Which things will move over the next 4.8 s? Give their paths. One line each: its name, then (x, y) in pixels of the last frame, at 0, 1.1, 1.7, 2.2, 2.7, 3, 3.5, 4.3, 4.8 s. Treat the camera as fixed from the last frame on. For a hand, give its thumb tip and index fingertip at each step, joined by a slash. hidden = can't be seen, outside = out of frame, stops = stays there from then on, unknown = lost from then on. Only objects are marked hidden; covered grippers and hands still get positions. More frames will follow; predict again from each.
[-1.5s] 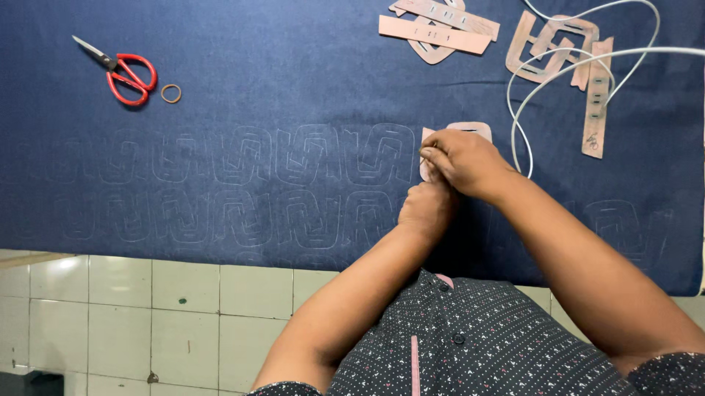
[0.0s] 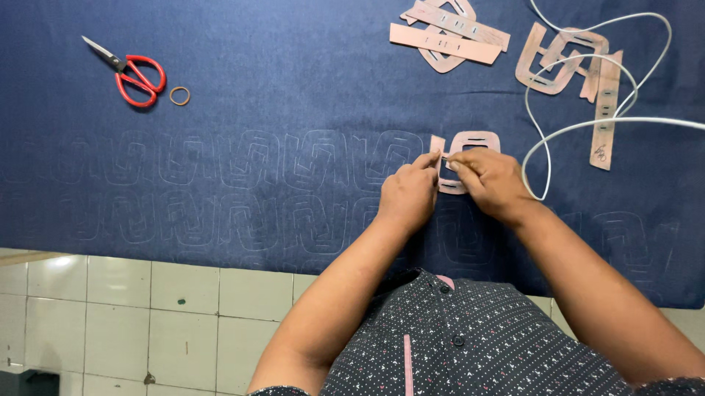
thin marking pen: (451, 160) (487, 148) (493, 167) (470, 193) (443, 172) (473, 163) (474, 170) (463, 136) (507, 144)
left hand: (434, 183)/(431, 185) (432, 182)/(440, 172) (430, 181)/(440, 172) (436, 181)/(435, 175) (437, 184)/(437, 167) (439, 184)/(435, 175) (439, 185)/(433, 176) (448, 181)/(445, 170) (449, 189)/(457, 169)
right hand: (457, 167)/(452, 161) (484, 151)/(484, 151) (491, 171)/(492, 166) (465, 198)/(467, 192) (442, 177)/(439, 171) (472, 164)/(471, 162) (471, 174)/(468, 170) (461, 134)/(462, 131) (505, 148)/(503, 142)

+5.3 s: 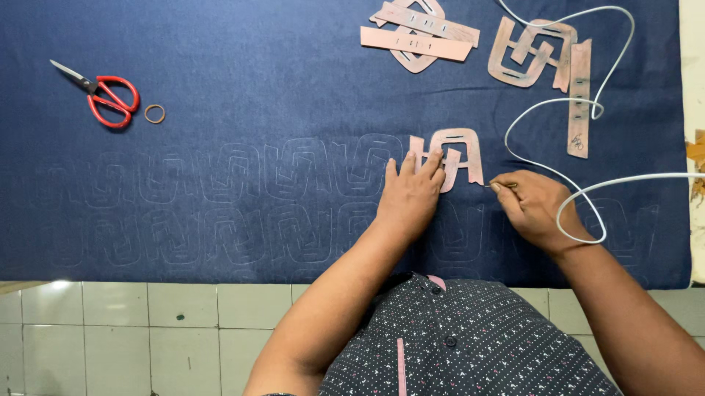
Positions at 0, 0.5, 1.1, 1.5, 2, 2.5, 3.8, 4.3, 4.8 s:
pink interlocking-loop stencil: (446, 161) (446, 159) (446, 160) (446, 159) (445, 160) (445, 160) (440, 163) (437, 179) (533, 141)
thin marking pen: (499, 185) (489, 184) (485, 159) (458, 138) (457, 162) (447, 170) (470, 136) hidden hidden
left hand: (429, 188)/(438, 166) (429, 188)/(438, 166) (430, 186)/(438, 166) (426, 186)/(437, 165) (423, 181)/(424, 175) (422, 177)/(425, 149) (418, 184)/(423, 170) (426, 208)/(432, 186) (458, 209)/(450, 183)
right hand: (495, 186)/(495, 182) (484, 187)/(482, 181) (481, 160)/(482, 157) (454, 142)/(456, 137) (458, 167)/(457, 161) (448, 176)/(444, 170) (466, 141)/(467, 139) (449, 182)/(450, 150) (543, 168)/(557, 147)

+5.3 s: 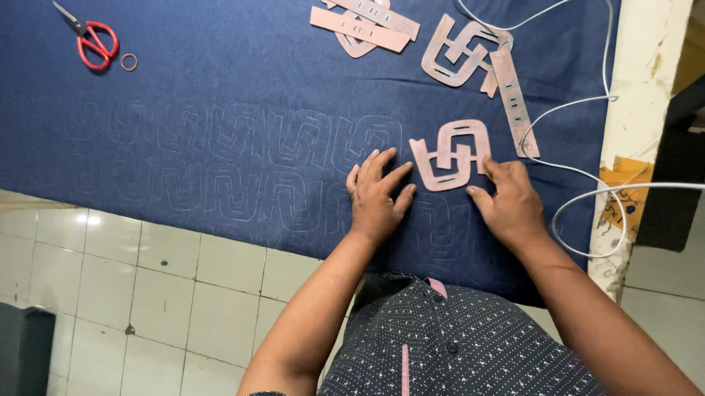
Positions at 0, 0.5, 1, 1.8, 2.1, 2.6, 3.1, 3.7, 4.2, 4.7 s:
thin marking pen: hidden hidden hidden hidden hidden hidden hidden (424, 122) (441, 132) (440, 168)
left hand: (412, 190)/(407, 166) (417, 188)/(411, 153) (416, 185)/(413, 162) (416, 188)/(413, 167) (416, 188)/(413, 167) (421, 184)/(426, 170) (440, 198)/(424, 177) (432, 185)/(428, 171) (419, 179)/(424, 165) (423, 180)/(423, 173)
right hand: (471, 191)/(485, 161) (476, 196)/(487, 173) (479, 200)/(485, 178) (478, 201)/(485, 179) (479, 201)/(484, 179) (480, 196)/(482, 176) (416, 160)/(417, 157) (420, 124)/(423, 124) (435, 135)/(439, 133) (437, 172)/(440, 169)

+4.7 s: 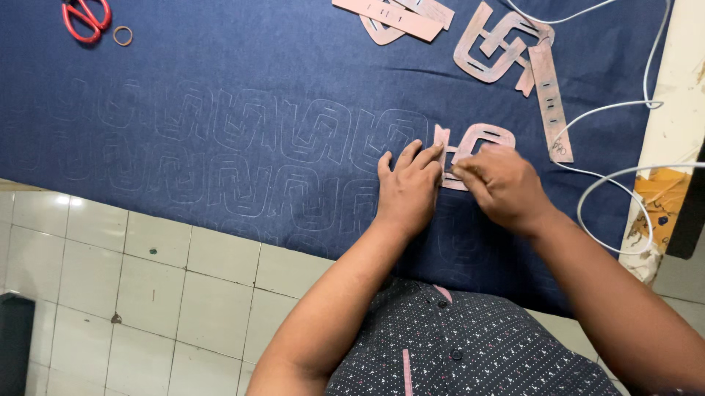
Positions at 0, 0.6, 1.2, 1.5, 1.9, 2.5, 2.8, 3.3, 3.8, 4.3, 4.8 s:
thin marking pen: (459, 167) (492, 147) (499, 150) (498, 167) (501, 172) (443, 178) (471, 153) (472, 141) (482, 120) (521, 143) (517, 197)
left hand: (438, 178)/(438, 171) (437, 174)/(450, 158) (436, 179)/(455, 162) (434, 179)/(454, 162) (432, 175)/(438, 163) (439, 190)/(437, 165) (443, 181)/(437, 169) (443, 181)/(440, 162) (454, 182)/(462, 167) (463, 191)/(483, 168) (462, 187)/(481, 169)
right hand: (457, 171)/(459, 167) (488, 149)/(492, 148) (495, 152)/(501, 149) (497, 169)/(501, 163) (496, 177)/(500, 174) (440, 182)/(441, 176) (463, 156)/(468, 156) (467, 147)/(472, 144) (476, 124)/(479, 123) (516, 147)/(520, 143) (510, 200)/(515, 194)

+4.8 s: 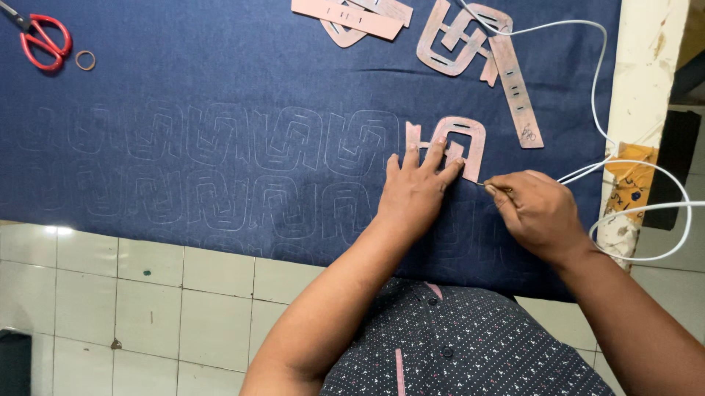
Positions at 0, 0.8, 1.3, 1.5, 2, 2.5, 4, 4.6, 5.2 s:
pink interlocking-loop stencil: (445, 150) (445, 150) (446, 151) (446, 151) (446, 151) (446, 151) (440, 158) (491, 181) (512, 167)
thin marking pen: (495, 186) (487, 153) (460, 139) (469, 147) (460, 169) (448, 176) hidden hidden (550, 198)
pink slotted strip with black scribble: (515, 90) (515, 90) (515, 90) (515, 90) (515, 90) (515, 90) (517, 93) (488, 25) (488, 25)
left hand: (442, 180)/(459, 161) (434, 181)/(450, 160) (432, 181)/(449, 160) (423, 169)/(434, 141) (419, 169)/(428, 139) (422, 175)/(427, 137) (419, 192)/(423, 160) (472, 212)/(484, 184) (470, 191)/(476, 165)
right hand: (488, 190)/(493, 184) (481, 151)/(486, 150) (455, 143)/(458, 139) (463, 155)/(464, 149) (455, 172)/(456, 166) (446, 180)/(445, 172) (518, 192)/(516, 169) (506, 196)/(514, 176) (523, 208)/(561, 185)

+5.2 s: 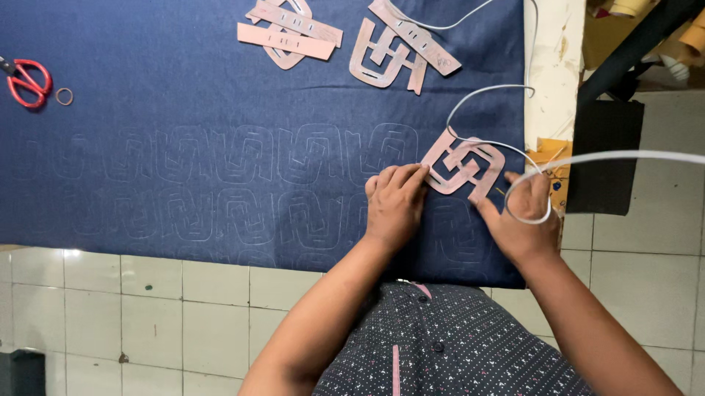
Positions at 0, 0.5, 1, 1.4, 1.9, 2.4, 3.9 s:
left hand: (425, 190)/(427, 166) (427, 189)/(421, 173) (425, 187)/(420, 176) (426, 188)/(420, 176) (425, 188)/(419, 178) (425, 187)/(419, 177) (446, 199)/(434, 169)
right hand: (476, 202)/(511, 179) (492, 191)/(507, 167) (495, 193)/(501, 169) (495, 193)/(501, 173) (504, 192)/(503, 172) (500, 194)/(502, 173) (426, 164)/(429, 164)

